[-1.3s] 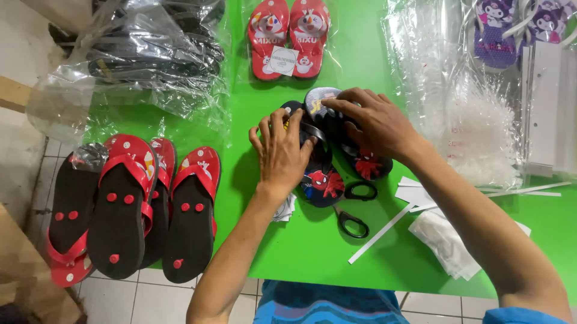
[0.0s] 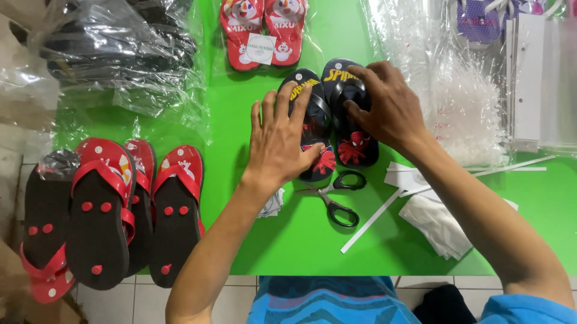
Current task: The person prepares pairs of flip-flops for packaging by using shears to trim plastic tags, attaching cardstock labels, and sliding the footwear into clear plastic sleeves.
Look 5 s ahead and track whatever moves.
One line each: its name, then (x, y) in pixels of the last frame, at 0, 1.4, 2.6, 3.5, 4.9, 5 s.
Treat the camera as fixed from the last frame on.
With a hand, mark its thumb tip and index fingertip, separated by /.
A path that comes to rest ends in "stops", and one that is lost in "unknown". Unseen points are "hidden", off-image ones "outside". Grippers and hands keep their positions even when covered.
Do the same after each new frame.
black-handled scissors: (332, 194) (353, 197) (337, 169) (332, 165) (339, 165) (338, 165)
left hand: (319, 148)/(306, 86) (291, 160)/(297, 154) (295, 146)/(295, 151) (293, 146)/(294, 152) (294, 144)/(294, 149) (294, 152)/(297, 150)
right hand: (350, 106)/(350, 66) (371, 217)/(354, 189) (349, 182)/(344, 158) (345, 175)/(335, 155) (356, 180)/(343, 160) (356, 182)/(342, 160)

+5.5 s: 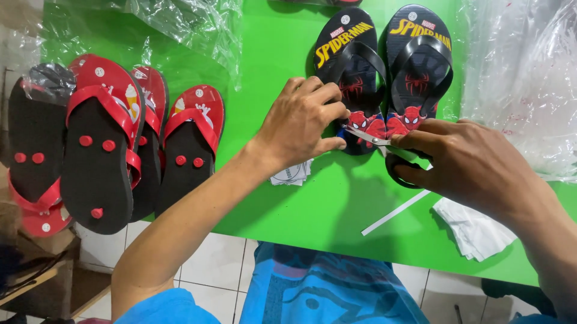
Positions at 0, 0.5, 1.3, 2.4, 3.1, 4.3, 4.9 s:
black-handled scissors: (385, 146) (377, 145) (375, 146) (374, 146) (375, 150) (377, 158) (391, 157)
right hand: (391, 171)/(392, 144) (386, 168)/(387, 145) (387, 168)/(383, 143) (387, 170)/(381, 146) (384, 172)/(383, 148) (380, 176)/(382, 155) (396, 174)/(392, 151)

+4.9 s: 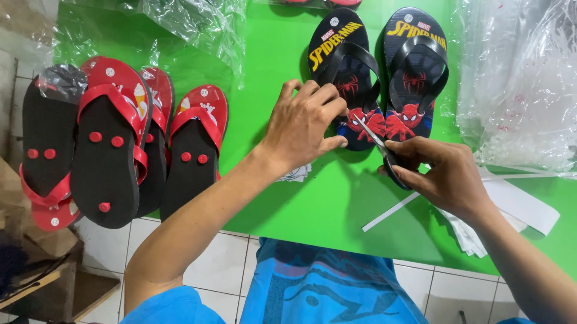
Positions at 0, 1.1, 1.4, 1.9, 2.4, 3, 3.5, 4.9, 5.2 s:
black-handled scissors: (385, 151) (407, 181) (396, 184) (381, 183) (384, 184) (383, 188) stops
left hand: (346, 144)/(340, 112) (348, 185)/(331, 180) (356, 191)/(346, 185) (371, 153)/(363, 142) (387, 132)/(405, 115) (364, 154)/(400, 131) (369, 167)/(385, 140) (306, 193)/(298, 135) (299, 177)/(307, 147)
right hand: (392, 170)/(388, 147) (419, 196)/(423, 173) (406, 202)/(404, 176) (396, 199)/(390, 176) (400, 198)/(392, 176) (405, 200)/(397, 184) outside outside outside

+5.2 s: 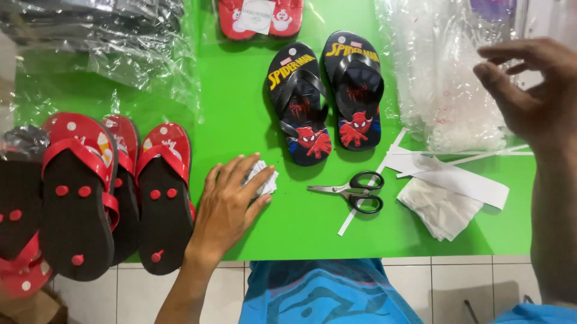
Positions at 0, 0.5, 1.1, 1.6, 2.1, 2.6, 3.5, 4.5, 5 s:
black-handled scissors: (352, 191) (352, 191) (352, 191) (352, 191) (352, 191) (352, 191) (352, 191) (351, 189) (396, 153)
thin clear plastic tag fastener: hidden hidden hidden hidden (450, 30) (377, 103) (316, 117) (338, 93) (352, 86)
left hand: (267, 195)/(270, 167) (261, 184)/(251, 152) (262, 184)/(246, 152) (276, 171)/(262, 140) (390, 114)/(382, 61) (352, 124)/(350, 109) (328, 117)/(322, 116) (323, 124)/(315, 119) (340, 127)/(338, 128)
right hand: (480, 61)/(485, 51) (494, 22)/(482, 23) outside/(478, 6) outside outside (432, 66)/(436, 68) (360, 193)/(360, 173) (368, 203)/(351, 181) (368, 182)/(384, 136)

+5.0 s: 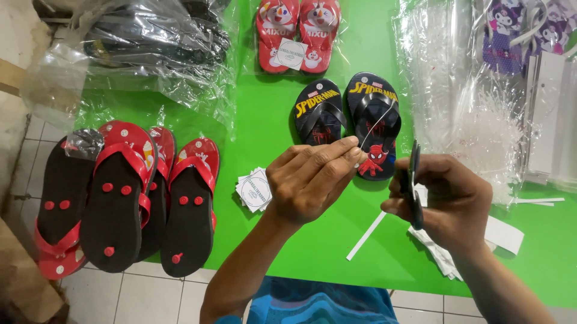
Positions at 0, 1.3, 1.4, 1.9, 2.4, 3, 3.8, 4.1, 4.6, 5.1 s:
black-handled scissors: (413, 184) (414, 164) (411, 167) (407, 176) (377, 180) (379, 182) stops
thin clear plastic tag fastener: (377, 122) (356, 166) (354, 162) (345, 154) (351, 157) (347, 163) (344, 170) (343, 171) (345, 168) (346, 166)
left hand: (364, 156)/(362, 157) (374, 172)/(375, 154) (374, 176)/(373, 150) (354, 158)/(356, 150) (348, 161)/(345, 156) (351, 167)/(346, 165) stops
right hand: (385, 209)/(402, 168) (383, 170)/(412, 142) (379, 169)/(411, 143) (374, 195)/(410, 149) (355, 197)/(381, 166) (355, 199)/(382, 170) (352, 211)/(379, 177) (349, 213)/(378, 181) (351, 217)/(377, 178) (352, 206)/(381, 183)

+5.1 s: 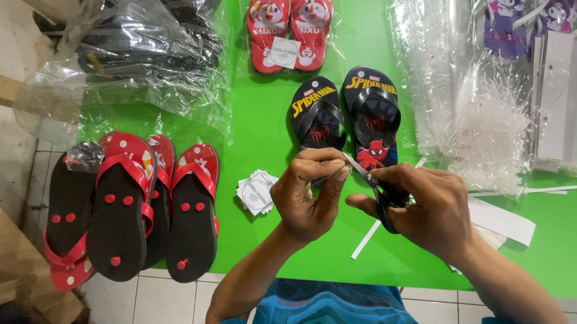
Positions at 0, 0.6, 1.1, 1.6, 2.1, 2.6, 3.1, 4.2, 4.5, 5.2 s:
black-handled scissors: (375, 184) (374, 183) (417, 151) (424, 148) (410, 176) (403, 185) (386, 177) (384, 179) (384, 182) (414, 164)
thin clear plastic tag fastener: (339, 168) (338, 169) (353, 166) (364, 167) (367, 166) (364, 169) (357, 169) (355, 173) (352, 174) (370, 170)
left hand: (343, 170)/(336, 169) (342, 170)/(335, 167) (351, 173)/(346, 169) (362, 177)/(363, 175) (363, 172)/(362, 166) (361, 179)/(363, 171) (350, 168)/(354, 169) (355, 176)/(352, 178) (353, 177)/(351, 179) (365, 174)/(366, 171)
right hand: (351, 206)/(379, 182) (352, 205)/(378, 182) (373, 175)/(387, 143) (376, 170)/(392, 140) (371, 171)/(398, 147) (366, 174)/(385, 158) (362, 191)/(380, 157) (379, 176)/(387, 170) (366, 188)/(389, 173) (379, 182)/(386, 153)

